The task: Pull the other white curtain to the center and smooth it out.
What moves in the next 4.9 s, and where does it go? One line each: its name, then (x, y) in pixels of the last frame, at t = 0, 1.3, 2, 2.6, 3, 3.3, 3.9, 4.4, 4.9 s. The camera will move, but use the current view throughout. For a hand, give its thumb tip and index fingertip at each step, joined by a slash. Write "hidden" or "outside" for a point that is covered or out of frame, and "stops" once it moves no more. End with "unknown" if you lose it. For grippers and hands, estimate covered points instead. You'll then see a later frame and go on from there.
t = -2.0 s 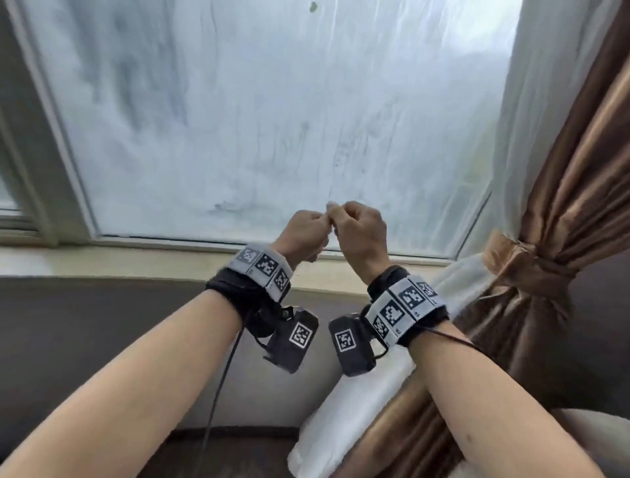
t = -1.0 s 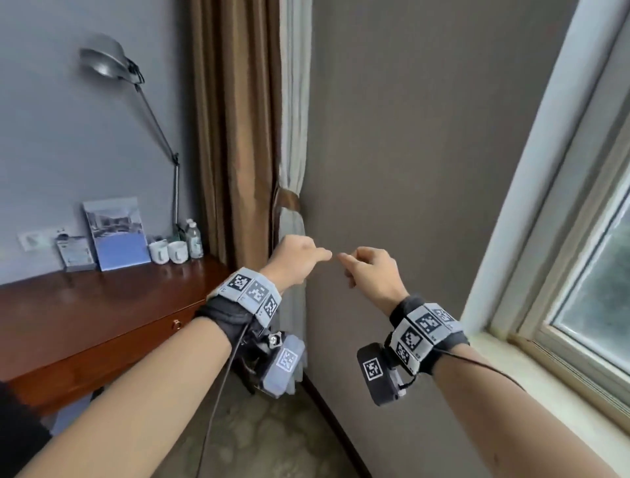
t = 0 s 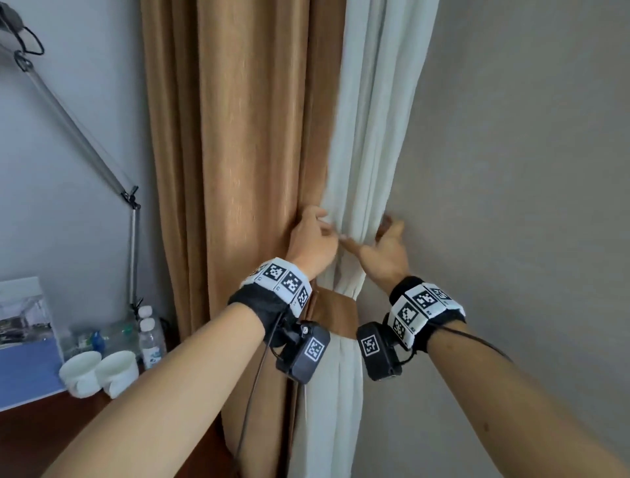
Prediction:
white sheer curtain: (356, 217) (318, 223) (301, 229) (294, 230) (315, 222) (362, 217) (377, 216) (334, 221) (327, 223)
brown curtain with silver lining: (251, 197) (251, 197) (251, 197) (251, 197) (251, 197) (251, 197) (251, 197) (251, 197) (240, 228)
left hand: (330, 231)/(326, 212) (338, 205)/(322, 201) (308, 226)/(294, 212) (278, 245)/(279, 231) (319, 277)/(301, 254) (322, 226)/(303, 220) (380, 221)/(375, 228) (308, 239)/(309, 225) (240, 219)/(240, 233)
right hand: (338, 235)/(381, 219) (312, 230)/(304, 221) (309, 237)/(314, 223) (322, 237)/(317, 210) (294, 223)/(301, 221) (348, 225)/(352, 222) (360, 229)/(352, 230) (317, 227)/(313, 226) (308, 223)/(320, 223)

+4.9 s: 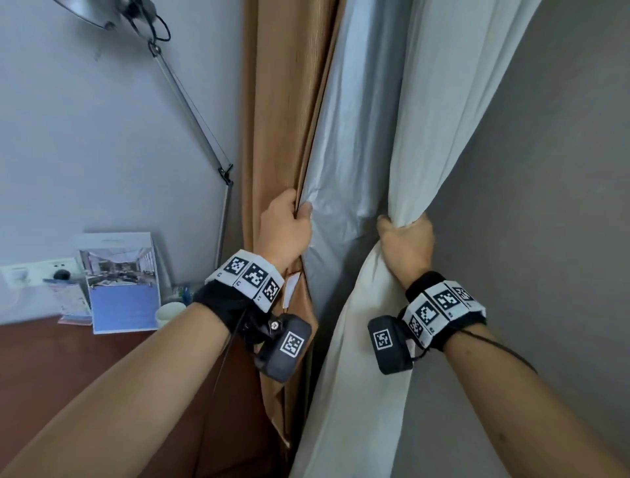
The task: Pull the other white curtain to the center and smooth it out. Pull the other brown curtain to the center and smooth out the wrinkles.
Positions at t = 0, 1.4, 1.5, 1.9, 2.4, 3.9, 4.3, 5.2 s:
white sheer curtain: (406, 217) (345, 235) (338, 233) (358, 226) (424, 228) (440, 227) (446, 224) (434, 229)
brown curtain with silver lining: (295, 207) (288, 212) (278, 211) (283, 215) (325, 227) (349, 214) (343, 212) (335, 216)
left hand: (305, 200)/(302, 215) (339, 205)/(332, 203) (330, 205)/(327, 202) (354, 243)/(343, 223) (332, 205)/(293, 171) (387, 238)/(387, 243) (357, 238)/(369, 233) (354, 223)/(355, 223)
right hand: (382, 214)/(397, 215) (325, 260)/(342, 243) (340, 243)/(360, 227) (310, 216)/(325, 216) (379, 224)/(383, 221) (388, 229)/(387, 225) (395, 228)/(401, 222) (379, 230)/(385, 224)

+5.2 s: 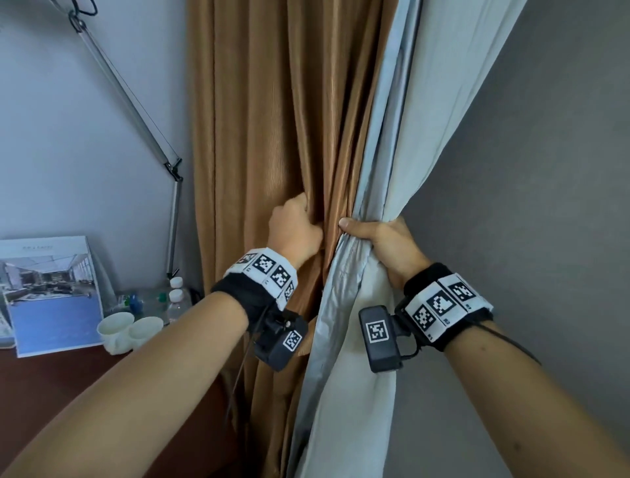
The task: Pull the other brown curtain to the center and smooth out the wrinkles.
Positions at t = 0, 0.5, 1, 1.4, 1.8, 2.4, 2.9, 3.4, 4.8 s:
white sheer curtain: (392, 222) (394, 221) (405, 214) (419, 219) (408, 219) (391, 221) (399, 219) (403, 216) (415, 219)
left hand: (315, 219)/(316, 218) (334, 254)/(331, 263) (322, 176)/(313, 184) (351, 198)/(362, 207) (326, 184)/(328, 200) (342, 220)/(351, 226) (289, 178)/(229, 171) (303, 219)/(305, 212) (334, 249)/(335, 242)
right hand: (340, 225)/(345, 218) (349, 221)/(353, 215) (359, 231)/(348, 221) (362, 232)/(346, 221) (357, 221)/(358, 216) (348, 217)/(350, 211) (352, 223)/(355, 218) (353, 229)/(353, 222) (367, 233)/(371, 221)

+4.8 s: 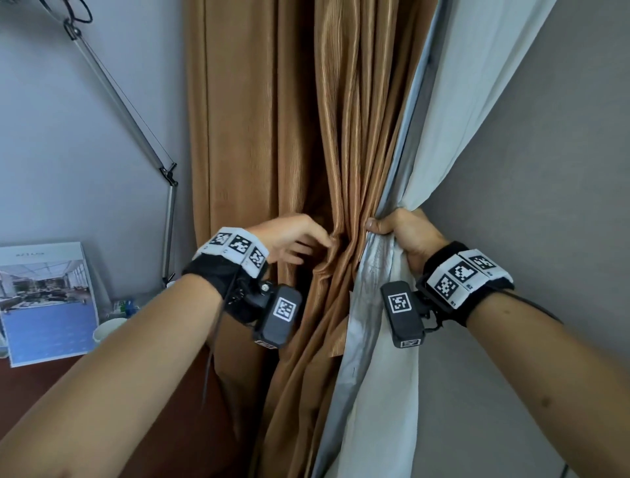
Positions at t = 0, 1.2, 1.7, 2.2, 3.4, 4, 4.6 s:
white sheer curtain: (408, 217) (404, 219) (388, 218) (392, 213) (383, 220) (392, 213) (396, 216)
brown curtain with silver lining: (300, 212) (299, 217) (290, 219) (296, 214) (293, 220) stops
left hand: (332, 247)/(332, 240) (329, 213)/(331, 209) (344, 207)/(348, 207) (350, 212)/(343, 221) (323, 192)/(352, 207) (314, 208)/(318, 221) (325, 201)/(335, 202)
right hand: (363, 231)/(367, 219) (359, 228)/(361, 217) (344, 235)/(337, 220) (339, 213)/(346, 212) (331, 215)/(341, 203) (339, 219)/(340, 217) (339, 219)/(340, 214)

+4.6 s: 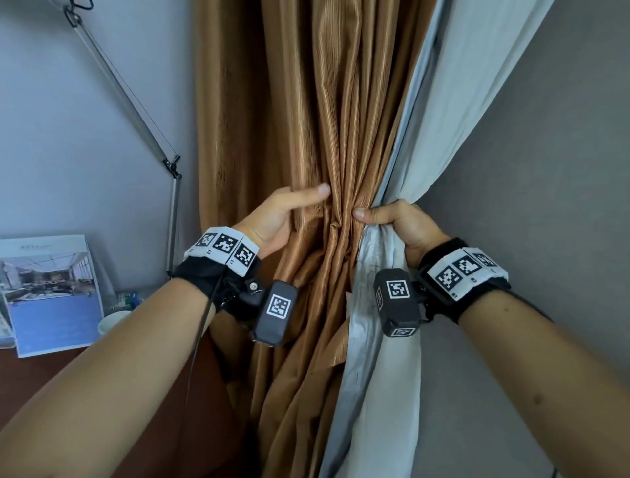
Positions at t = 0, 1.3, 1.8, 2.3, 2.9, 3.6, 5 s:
white sheer curtain: (406, 212) (389, 211) (388, 212) (393, 206) (385, 207) (382, 211) (367, 201)
brown curtain with silver lining: (295, 212) (295, 211) (291, 214) (288, 211) (287, 207) (287, 213) (276, 197)
left hand: (331, 195)/(342, 197) (376, 253)/(363, 226) (378, 252)/(367, 224) (324, 198)/(296, 198) (349, 199)/(345, 198) (366, 239)/(359, 219) (345, 236)/(350, 211)
right hand: (346, 215)/(347, 209) (318, 213)/(346, 210) (327, 218)/(342, 211) (334, 213)/(351, 204) (333, 215)/(341, 207) (326, 214)/(334, 210) (311, 207)/(320, 206)

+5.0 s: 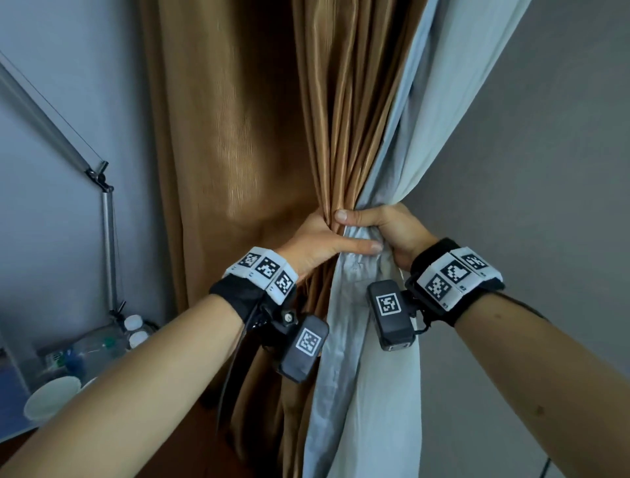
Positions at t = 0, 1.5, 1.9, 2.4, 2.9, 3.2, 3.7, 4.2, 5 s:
white sheer curtain: (396, 207) (389, 211) (395, 205) (400, 211) (409, 210) (409, 207) (410, 209) (402, 207) (385, 212)
brown curtain with silver lining: (281, 212) (284, 216) (289, 204) (301, 203) (305, 201) (304, 193) (314, 193) (296, 197) (284, 204)
left hand: (378, 251)/(368, 218) (360, 250)/(342, 215) (292, 180)/(266, 166) (292, 143)/(299, 158) (309, 165)/(244, 153) (325, 163)/(270, 153) (334, 173)/(311, 163) (317, 176)/(313, 174) (329, 212)/(338, 203)
right hand: (333, 221)/(333, 216) (332, 195)/(374, 188) (338, 196)/(383, 189) (329, 202)/(365, 187) (347, 202)/(386, 193) (348, 201)/(392, 191) (347, 200)/(389, 186) (346, 192)/(389, 185) (332, 201)/(365, 187)

